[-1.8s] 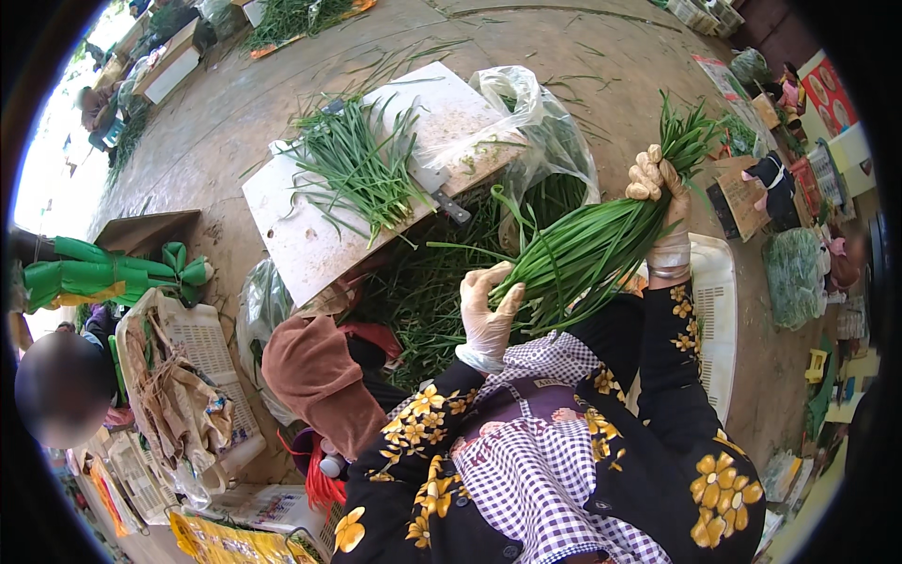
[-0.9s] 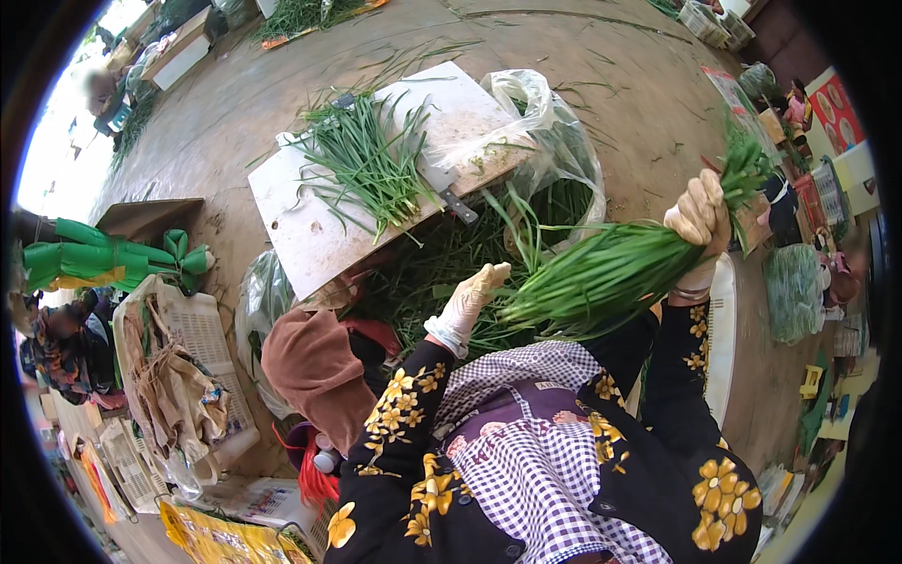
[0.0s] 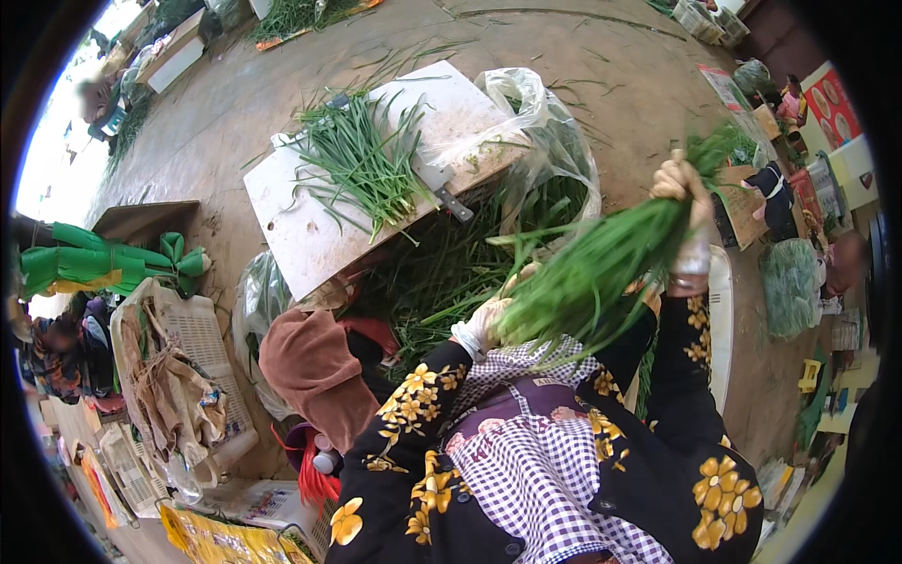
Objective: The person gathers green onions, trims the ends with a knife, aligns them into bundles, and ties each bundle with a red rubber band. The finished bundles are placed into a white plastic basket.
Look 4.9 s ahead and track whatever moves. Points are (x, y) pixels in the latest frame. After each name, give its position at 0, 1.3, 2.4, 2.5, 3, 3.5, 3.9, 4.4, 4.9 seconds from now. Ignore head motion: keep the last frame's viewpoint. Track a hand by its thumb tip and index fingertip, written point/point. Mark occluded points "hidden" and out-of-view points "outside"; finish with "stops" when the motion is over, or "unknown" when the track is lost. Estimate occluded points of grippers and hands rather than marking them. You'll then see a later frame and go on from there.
large bunch of green onions: (620, 251) (611, 211) (590, 197) (591, 196) (511, 168) (382, 282) (379, 285) (378, 283) (371, 283)
left hand: (518, 308)/(526, 281) (506, 327)/(489, 285) (480, 322)/(474, 315) (506, 323)/(501, 309) (498, 212)/(491, 191) (332, 252)/(339, 252) (330, 258)/(341, 257) (326, 265)/(344, 258) (321, 270)/(336, 262)
right hand: (692, 164)/(684, 163) (684, 151)/(678, 150) (659, 139)/(654, 142) (656, 137)/(652, 143) (497, 204)/(487, 170) (509, 260)/(507, 260) (480, 314)/(483, 302) (474, 314)/(492, 312) (472, 306)/(469, 301)

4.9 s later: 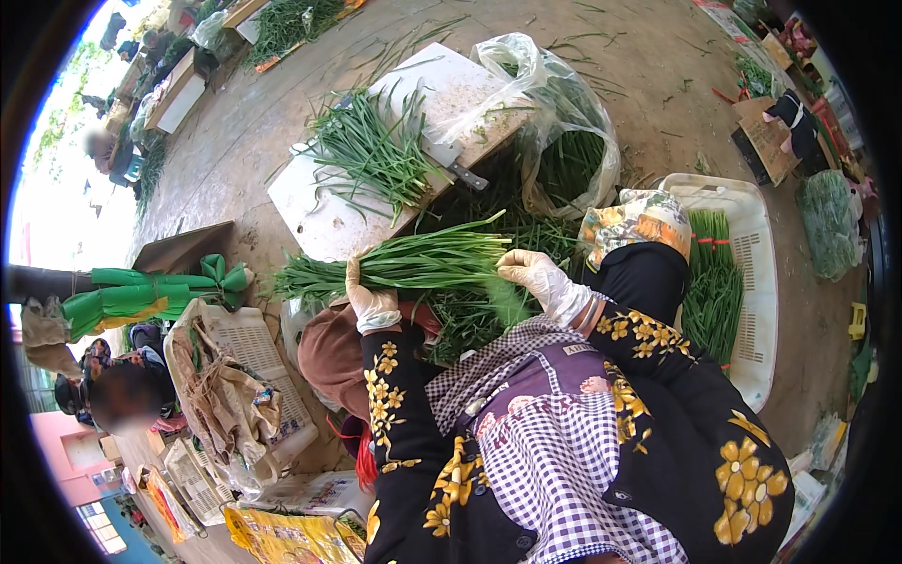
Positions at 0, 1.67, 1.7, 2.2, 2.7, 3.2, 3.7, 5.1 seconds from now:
large bunch of green onions: (400, 265) (387, 263) (387, 262) (380, 261) (374, 261) (379, 263) (380, 262) (371, 287)
left hand: (350, 260)/(364, 250) (340, 260)/(351, 254) (341, 260)/(352, 254) (329, 265)/(340, 258) (319, 272)/(329, 262) (325, 264)/(335, 260) (321, 266)/(332, 253) (299, 282)/(306, 276)
right hand: (498, 273)/(495, 269) (477, 261)/(478, 249) (477, 259)/(477, 247) (486, 276)/(480, 262) (492, 270)/(493, 248) (478, 299)/(476, 292) (512, 260)/(509, 252) (512, 249)/(510, 241)

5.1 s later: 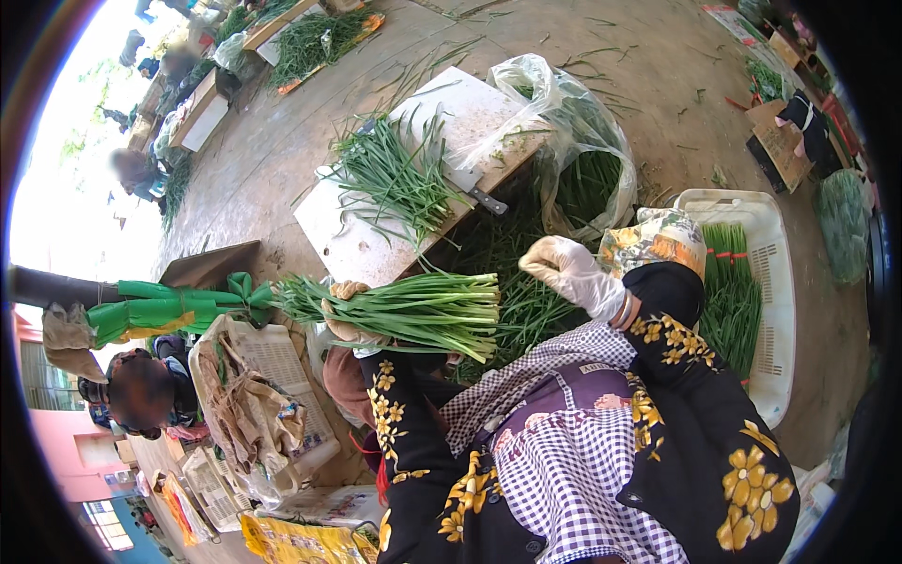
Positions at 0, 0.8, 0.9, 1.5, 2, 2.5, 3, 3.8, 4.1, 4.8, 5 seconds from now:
large bunch of green onions: (395, 309) (392, 317) (387, 317) (389, 317) (396, 314) (367, 329) (380, 320) (364, 342) (362, 340) (377, 329) (366, 329)
left hand: (325, 302)/(332, 297) (326, 296)/(336, 300) (318, 297)/(330, 303) (322, 303)/(333, 305) (323, 302)/(333, 304) (298, 325)/(306, 322) (311, 308)/(319, 307) (296, 322)/(303, 323) (290, 319)/(296, 328) (303, 311)/(313, 313) (295, 315)/(304, 318)
right hand: (530, 272)/(528, 264) (531, 310)/(529, 304) (549, 302)/(547, 297) (479, 308)/(480, 297) (485, 307)/(489, 301) (529, 322)/(528, 315) (488, 314)/(481, 316) (522, 300)/(516, 300) (503, 299)/(493, 295) (488, 309)/(479, 308) (521, 320)/(518, 319)

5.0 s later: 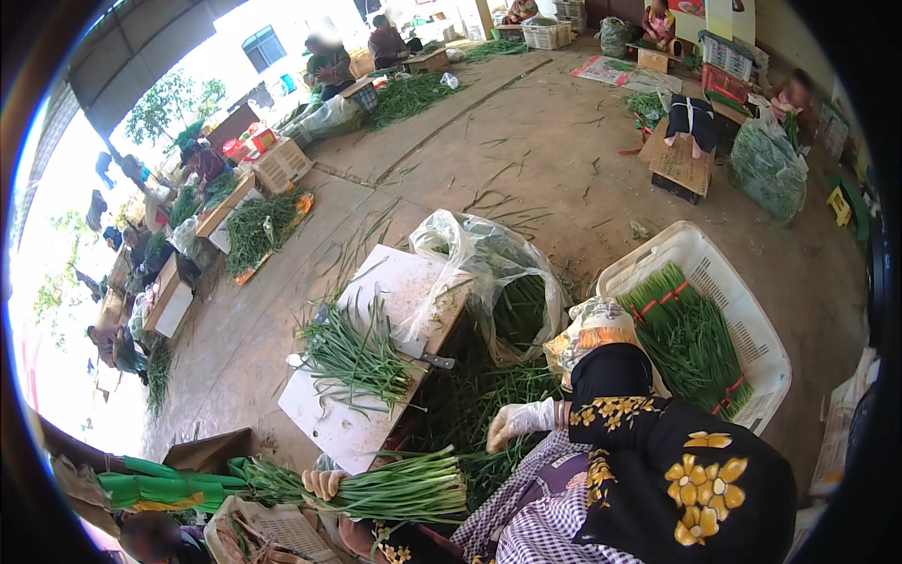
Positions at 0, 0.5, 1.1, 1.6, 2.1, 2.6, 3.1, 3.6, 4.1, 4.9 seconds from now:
large bunch of green onions: (364, 491) (377, 483) (362, 489) (411, 434) (410, 412) (418, 413) (385, 424) (375, 409) (430, 464) (457, 499)
left hand: (301, 489)/(309, 491) (312, 482)/(320, 482) (323, 428)/(332, 434) (380, 411)/(390, 413) (398, 402)/(414, 403) (450, 474)/(452, 458) (459, 462)/(458, 458) (473, 474)/(460, 461) (468, 558)/(467, 544) outside
right hand: (496, 447)/(494, 447) (453, 450)/(446, 456) (483, 430)/(483, 417) (455, 465)/(443, 466) (463, 464)/(454, 469) (446, 452)/(438, 449) (428, 458)/(430, 457) (422, 471)/(415, 452) (473, 362)/(469, 339) (471, 457)/(468, 455)

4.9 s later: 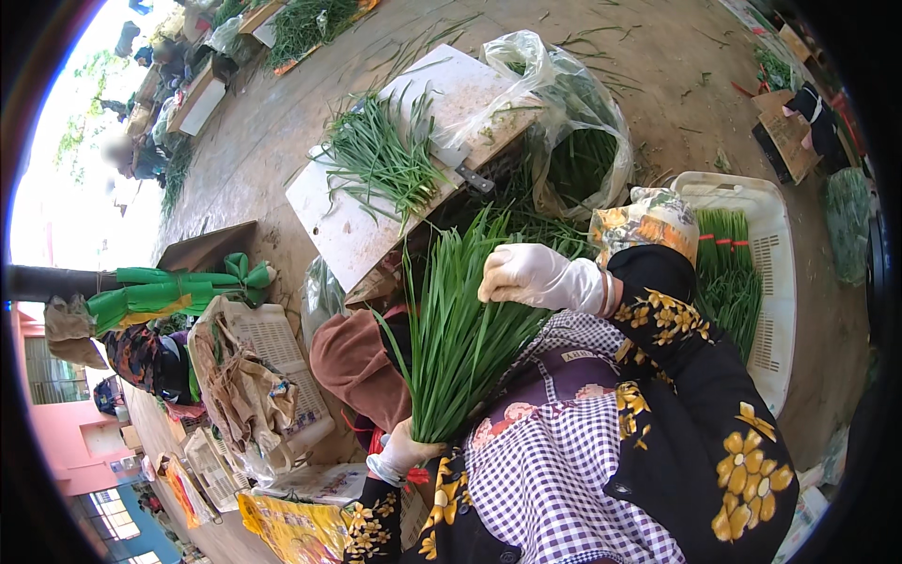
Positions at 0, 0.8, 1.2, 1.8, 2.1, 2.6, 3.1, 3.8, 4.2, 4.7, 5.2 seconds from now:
large bunch of green onions: (454, 338) (452, 345) (445, 345) (430, 343) (410, 340) (412, 344) (409, 341) (404, 338) (403, 334) (383, 318) (395, 308)
left hand: (446, 443)/(445, 426) (435, 451)/(435, 434) (426, 457)/(426, 439) (417, 455)/(418, 437) (410, 461)/(410, 436) (408, 458)/(408, 446) (410, 457)/(411, 444) (407, 450)/(413, 441) (407, 453)/(406, 435) (392, 431)/(389, 424) (390, 419)/(385, 409)
right hand: (494, 297)/(491, 294) (492, 247)/(492, 238) (530, 254)/(530, 245) (531, 271)/(523, 264) (532, 279)/(521, 263) (496, 281)/(492, 276) (487, 311)/(479, 297) (504, 311)/(503, 300) (522, 261)/(523, 253) (535, 247)/(536, 242) (525, 225)/(524, 214)

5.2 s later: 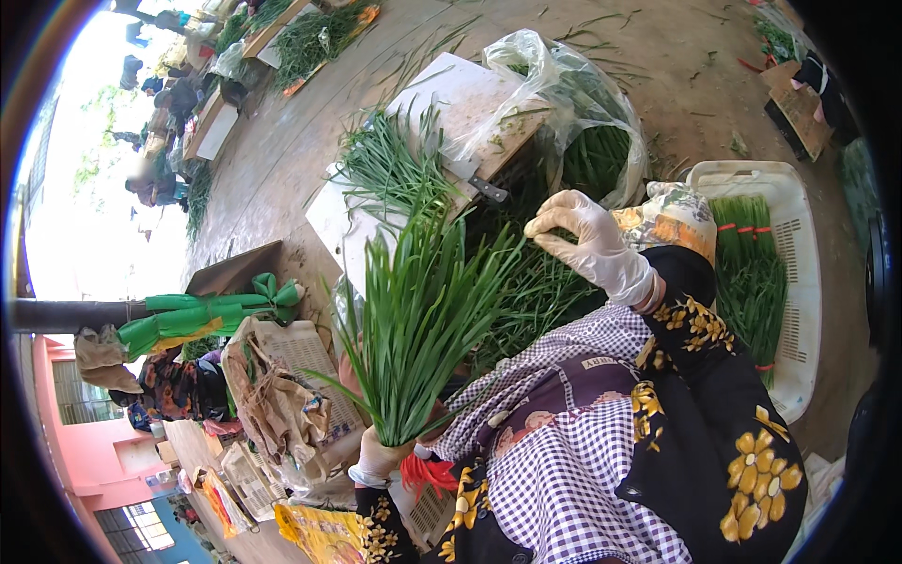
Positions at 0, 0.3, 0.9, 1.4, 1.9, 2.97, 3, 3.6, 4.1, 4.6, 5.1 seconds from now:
large bunch of green onions: (417, 327) (432, 328) (441, 317) (466, 343) (465, 347) (458, 354) (457, 354) (453, 350) (462, 346) (461, 345) (466, 363)
left hand: (416, 436)/(410, 426) (428, 432)/(426, 416) (417, 417)/(402, 393) (400, 418)/(372, 395) (392, 421)/(376, 396) (391, 430)/(370, 403) (391, 430)/(369, 404) (394, 427)/(363, 405) (390, 424)/(372, 399) (390, 422)/(371, 399) (382, 429)/(376, 408)
right hand: (536, 243)/(534, 231) (483, 304)/(475, 286) (506, 285)/(505, 273) (564, 241)/(553, 234) (544, 310)/(534, 289) (535, 305)/(525, 300) (538, 299)/(528, 295) (529, 309)/(525, 303) (540, 273)/(543, 283) (528, 306)/(524, 291) (547, 255)/(549, 256)

